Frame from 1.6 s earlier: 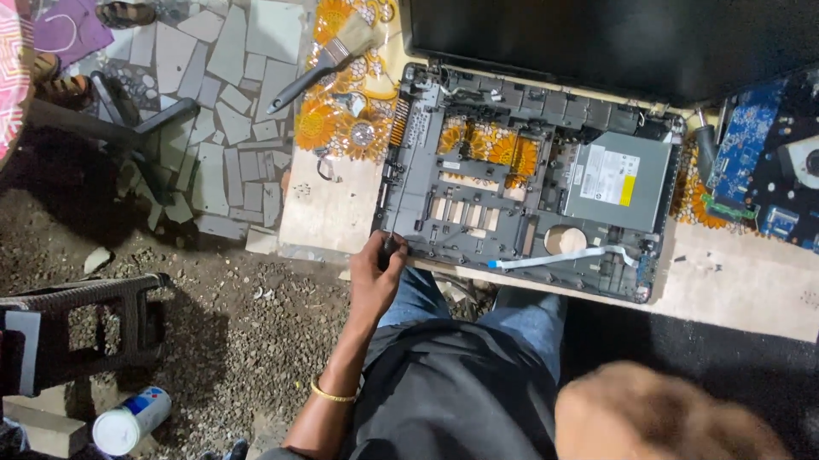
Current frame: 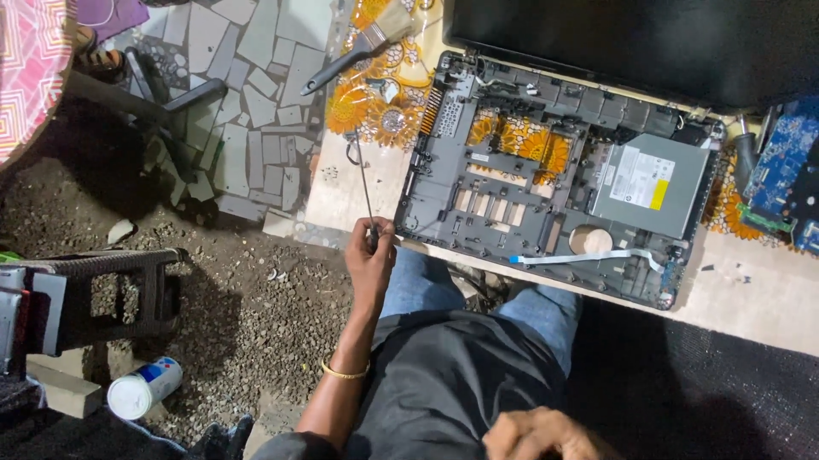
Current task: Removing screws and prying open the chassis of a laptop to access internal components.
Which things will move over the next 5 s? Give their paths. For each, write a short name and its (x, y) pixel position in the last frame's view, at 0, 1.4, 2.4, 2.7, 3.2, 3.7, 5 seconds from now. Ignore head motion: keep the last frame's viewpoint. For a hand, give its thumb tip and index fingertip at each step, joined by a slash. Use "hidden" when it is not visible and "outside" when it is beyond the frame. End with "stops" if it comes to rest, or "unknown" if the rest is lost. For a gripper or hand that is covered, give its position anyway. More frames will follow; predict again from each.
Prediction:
long screwdriver with dark handle: (366, 198) (361, 195) (382, 175) (451, 260) hidden hidden hidden
left hand: (390, 228)/(390, 228) (390, 223)/(391, 222) (387, 221)/(384, 209) (453, 260)/(473, 236) outside outside outside

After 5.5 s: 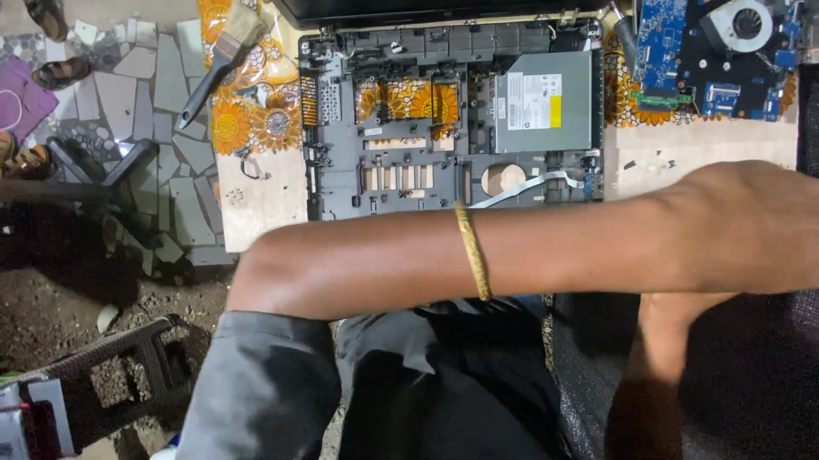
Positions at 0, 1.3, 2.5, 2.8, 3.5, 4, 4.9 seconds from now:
left hand: (663, 348)/(733, 273) (798, 215)/(752, 213) (730, 213)/(797, 194) (756, 192)/(778, 181) (731, 185)/(745, 172) (760, 171)/(744, 168) outside
right hand: (679, 223)/(702, 215) (698, 204)/(710, 209) (690, 207)/(685, 215) (680, 208)/(700, 215) (652, 208)/(671, 205) (652, 204)/(676, 238) (617, 188)/(626, 179)

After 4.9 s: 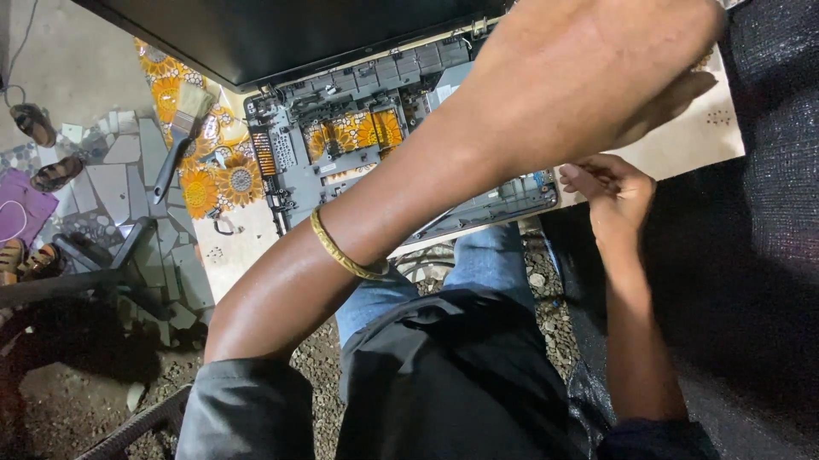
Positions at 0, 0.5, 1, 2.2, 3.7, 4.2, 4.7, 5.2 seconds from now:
long screwdriver with dark handle: hidden (392, 84) (386, 132) (448, 242) (427, 229) (353, 305) (184, 339) (219, 316)
small blue circuit board with white ribbon cable: hidden (487, 182) (487, 182) (487, 182) (779, 102) (341, 206) (201, 253) (225, 263)
left hand: (684, 57)/(669, 25) (386, 50)/(353, 84) (356, 106)/(333, 139) (425, 259)/(431, 245) (404, 285)/(406, 273) (382, 292)/(372, 273) (269, 308)/(262, 300) (260, 294)/(257, 294)
right hand: (571, 173)/(577, 163) (642, 161)/(651, 151) (609, 172)/(614, 156) (550, 190)/(561, 179) outside/(808, 104) (399, 258)/(399, 232) (315, 299)/(308, 263) (415, 261)/(407, 253)

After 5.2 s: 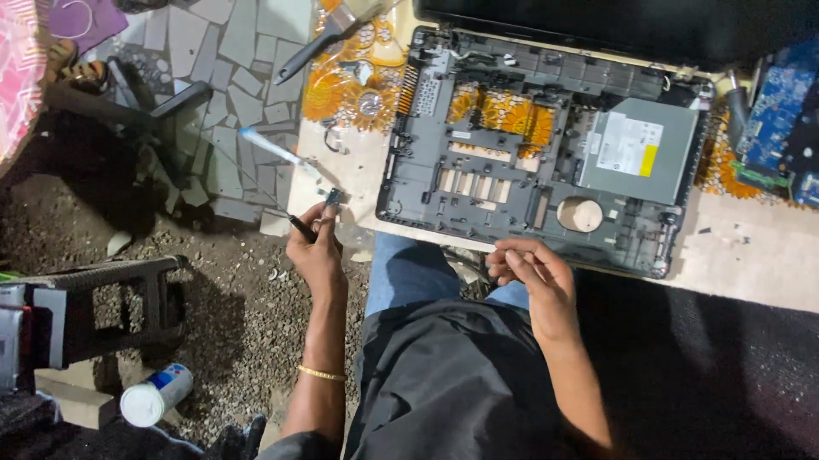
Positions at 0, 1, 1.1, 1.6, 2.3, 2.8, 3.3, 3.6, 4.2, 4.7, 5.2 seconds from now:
long screwdriver with dark handle: (282, 210) (313, 174) (315, 169) (318, 173) (310, 191) (306, 183) (305, 182) (305, 181) (303, 194) (450, 225) (512, 204)
left hand: (329, 209)/(324, 208) (343, 198)/(336, 190) (343, 197)/(337, 190) (345, 200)/(342, 186) (338, 202)/(341, 189) (336, 210)/(339, 192) (335, 209)/(337, 191) (334, 207)/(336, 190) (334, 213)/(335, 200) (442, 252)/(439, 230) (482, 236)/(486, 216)
right hand: (509, 255)/(498, 244) (606, 243)/(630, 221) (594, 244)/(620, 222) (584, 241)/(614, 215) (598, 239)/(618, 220) (533, 164)/(536, 149) (533, 151)/(536, 152) (543, 145)/(542, 145) (650, 234)/(646, 227) (663, 236)/(664, 232) (608, 229)/(611, 225)

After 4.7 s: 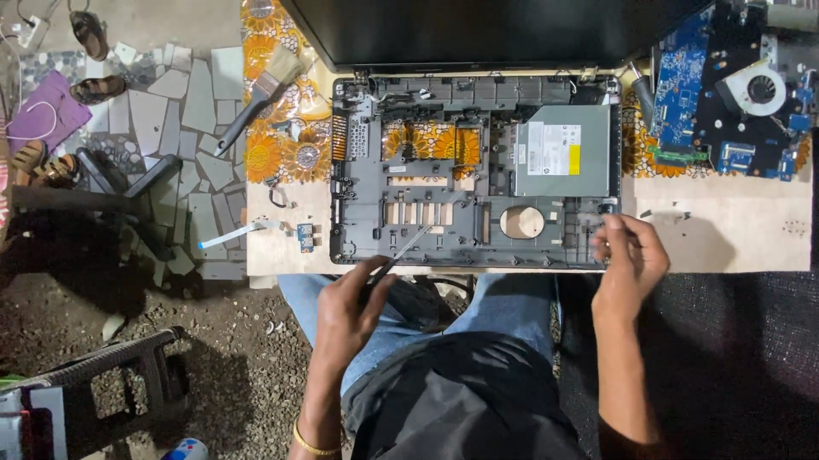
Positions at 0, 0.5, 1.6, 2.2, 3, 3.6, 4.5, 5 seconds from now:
long screwdriver with dark handle: (399, 253) (451, 223) (444, 196) (436, 184) (405, 204) (412, 222) (473, 223) (478, 227)
left hand: (395, 281)/(390, 260) (427, 260)/(430, 238) (419, 214)/(433, 205) (413, 201)/(425, 183) (392, 207)/(400, 198) (396, 242)/(395, 227) (436, 258)/(438, 242) (438, 263)/(438, 252)
right hand: (609, 222)/(609, 218) (558, 224)/(560, 220) (540, 230)/(551, 219) (536, 228)/(547, 218) (560, 215)/(563, 206) (583, 128)/(579, 111) (581, 134)/(582, 117) (602, 185)/(618, 169)

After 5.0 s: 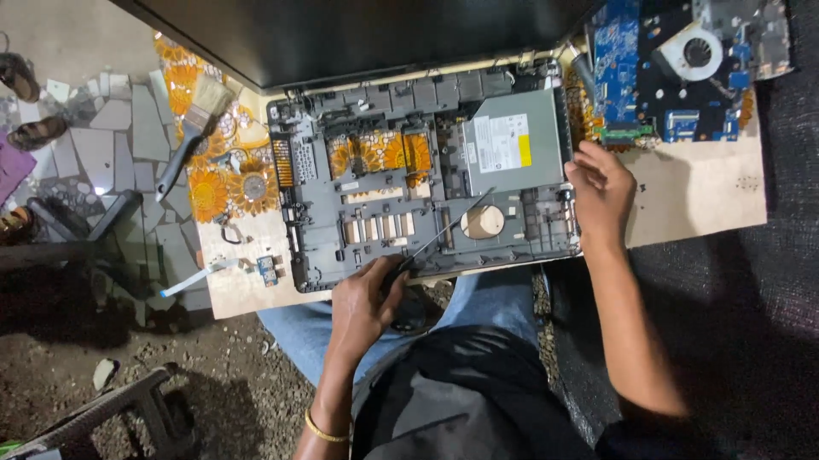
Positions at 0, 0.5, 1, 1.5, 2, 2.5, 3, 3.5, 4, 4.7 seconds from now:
long screwdriver with dark handle: (442, 233) (434, 234) (437, 231) (433, 231) (433, 230) (426, 229) (418, 220) (417, 212) (431, 208) (428, 213)
left hand: (405, 278)/(405, 265) (404, 278)/(402, 269) (406, 275)/(405, 270) (406, 275)/(405, 264) (404, 275)/(406, 264) (404, 273)/(404, 256) (398, 267)/(393, 240) (394, 262)/(405, 227) (403, 260)/(418, 229) (402, 259)/(414, 229)
right hand: (568, 164)/(583, 144) (570, 147)/(576, 141) (564, 146)/(574, 140) (568, 144)/(577, 138) (574, 140)/(581, 136) (577, 140)/(585, 136) (581, 147)/(586, 132) (579, 139)/(586, 132) stops

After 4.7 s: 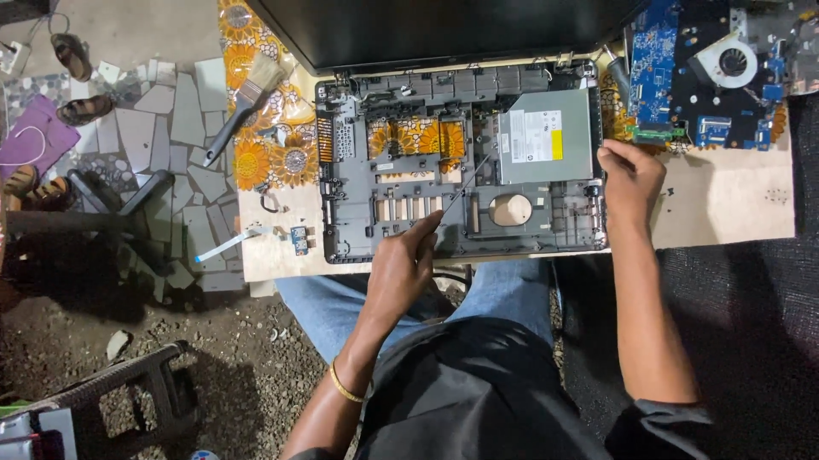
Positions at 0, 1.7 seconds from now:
left hand: (426, 240)/(440, 213) (429, 4)/(411, 1)
right hand: (603, 150)/(607, 142) (533, 271)/(519, 267)

